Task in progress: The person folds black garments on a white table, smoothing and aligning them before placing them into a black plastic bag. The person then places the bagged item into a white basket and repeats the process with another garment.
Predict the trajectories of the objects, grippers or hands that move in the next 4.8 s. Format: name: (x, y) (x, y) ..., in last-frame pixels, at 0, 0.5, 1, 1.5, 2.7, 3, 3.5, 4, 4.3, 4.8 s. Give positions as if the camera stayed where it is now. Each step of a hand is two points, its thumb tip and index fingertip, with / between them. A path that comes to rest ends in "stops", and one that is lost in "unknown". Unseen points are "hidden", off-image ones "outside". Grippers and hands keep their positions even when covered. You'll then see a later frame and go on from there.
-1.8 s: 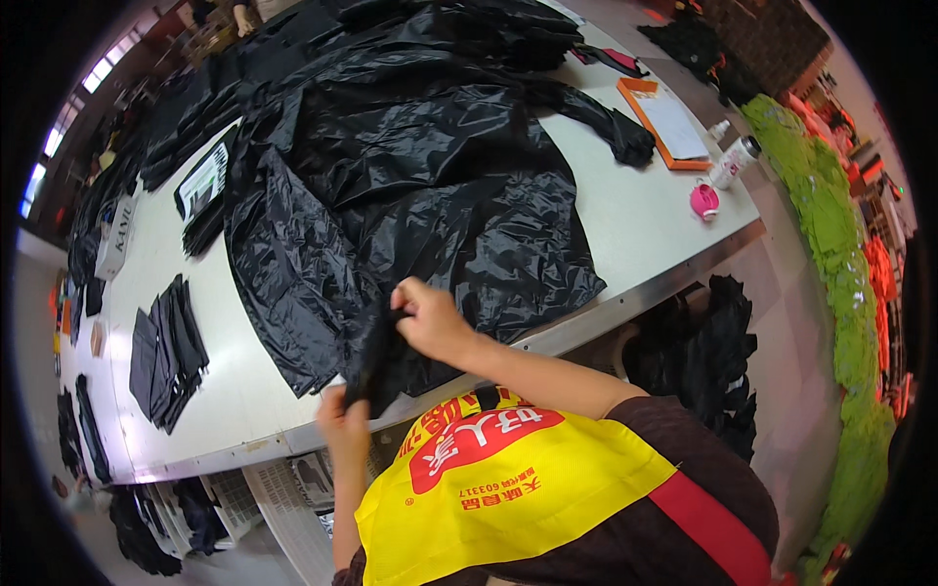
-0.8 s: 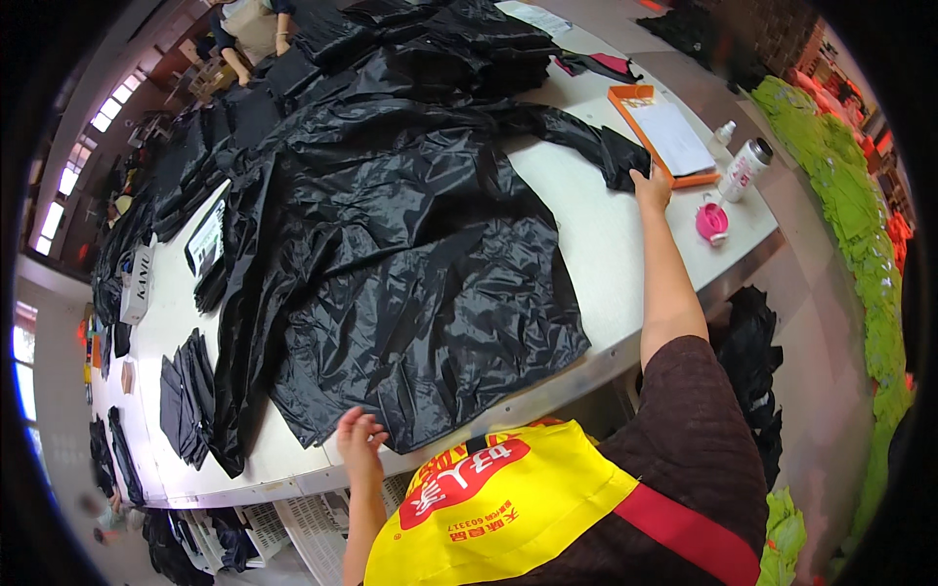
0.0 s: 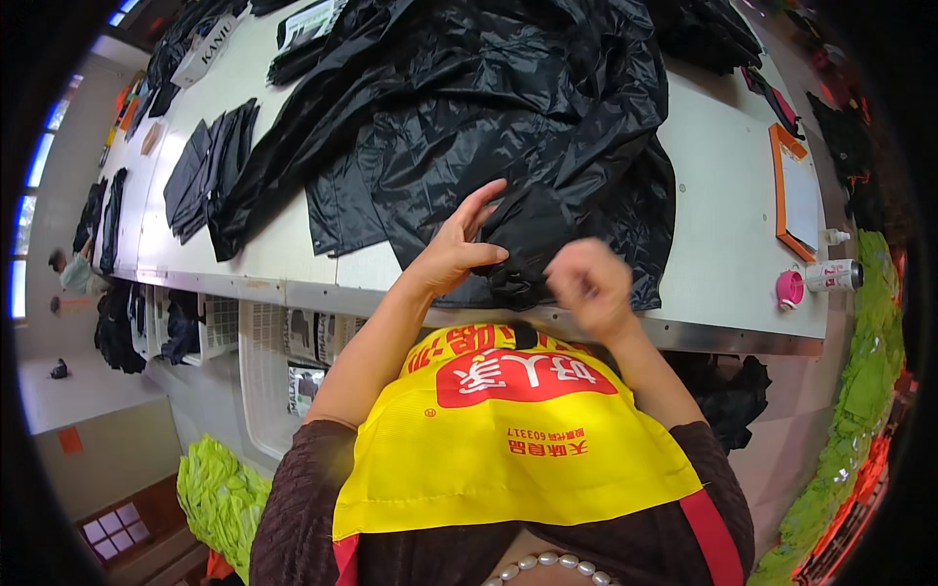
black rain jacket: (491, 125) (497, 142) (511, 144) (523, 154) (462, 181) (466, 184) (468, 184) (470, 179) (492, 164) (526, 145)
pink thread snips: (583, 283) (600, 234) (621, 245) (649, 249) (598, 308) (581, 305) (566, 296) (692, 275) (724, 269) (736, 264)
left hand: (502, 259)/(504, 186) (500, 266)/(504, 195) (579, 256)/(589, 233) (550, 242)/(562, 249) (524, 277)/(535, 289) (525, 278)/(533, 290) (530, 272)/(541, 284) (531, 272)/(541, 278) (504, 330)/(515, 300) (492, 287)/(476, 275)
right hand: (553, 278)/(555, 269) (579, 247)/(575, 253) (600, 262)/(590, 264) (621, 259)/(614, 263) (571, 299)/(571, 299) (576, 318)/(588, 282) (570, 313)/(575, 278) (580, 280)/(585, 250) (717, 266)/(727, 264) (516, 325)/(518, 267)

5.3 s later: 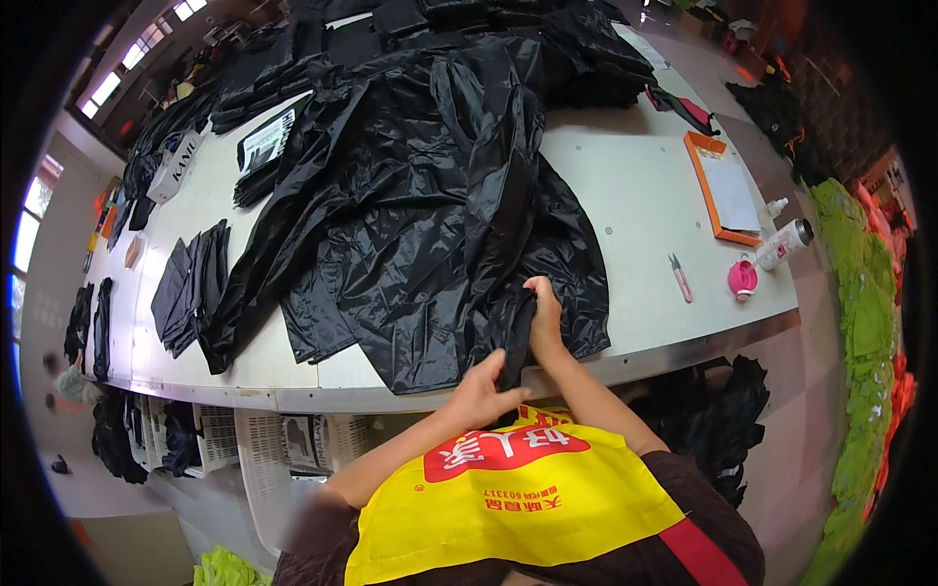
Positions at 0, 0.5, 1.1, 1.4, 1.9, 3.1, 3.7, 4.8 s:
black rain jacket: (425, 220) (438, 221) (369, 286) (361, 289) (307, 368) (249, 388) (421, 270) (385, 285)
left hand: (522, 392)/(517, 368) (401, 379)/(399, 370) (358, 501)/(340, 485) (368, 301)/(329, 242) (342, 464)/(342, 459) (32, 309)/(32, 295) (364, 329)/(343, 292) (387, 307)/(395, 303)
right hand: (514, 303)/(526, 286) (527, 373)/(516, 351) (485, 371)/(471, 330) (441, 409)/(433, 370) (339, 345)/(317, 344) (516, 119)/(519, 94) (581, 271)/(558, 280) (453, 290)/(462, 307)

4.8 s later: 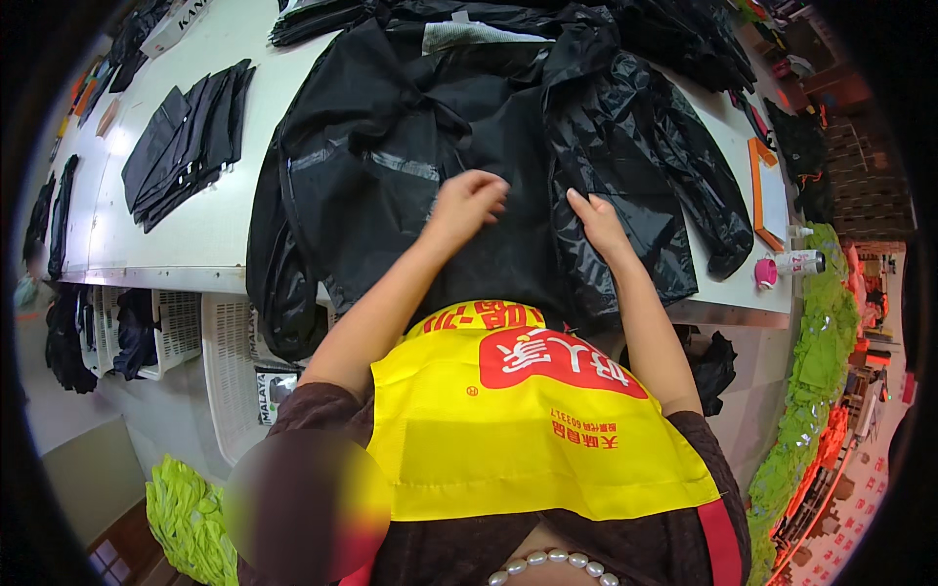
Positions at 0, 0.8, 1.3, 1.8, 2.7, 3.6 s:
black rain jacket: (484, 161) (499, 180) (496, 189) (479, 183) (468, 186) (484, 181)
left hand: (504, 186)/(503, 184) (553, 239)/(546, 259) (562, 243)/(558, 258) (578, 237)/(583, 237) (324, 239)/(310, 238) (532, 279)/(540, 243)
right hand: (569, 190)/(567, 210) (582, 266)/(571, 248) (575, 273)/(581, 273) (583, 264)/(575, 263) (568, 265)/(565, 262) (527, 237)/(525, 226)

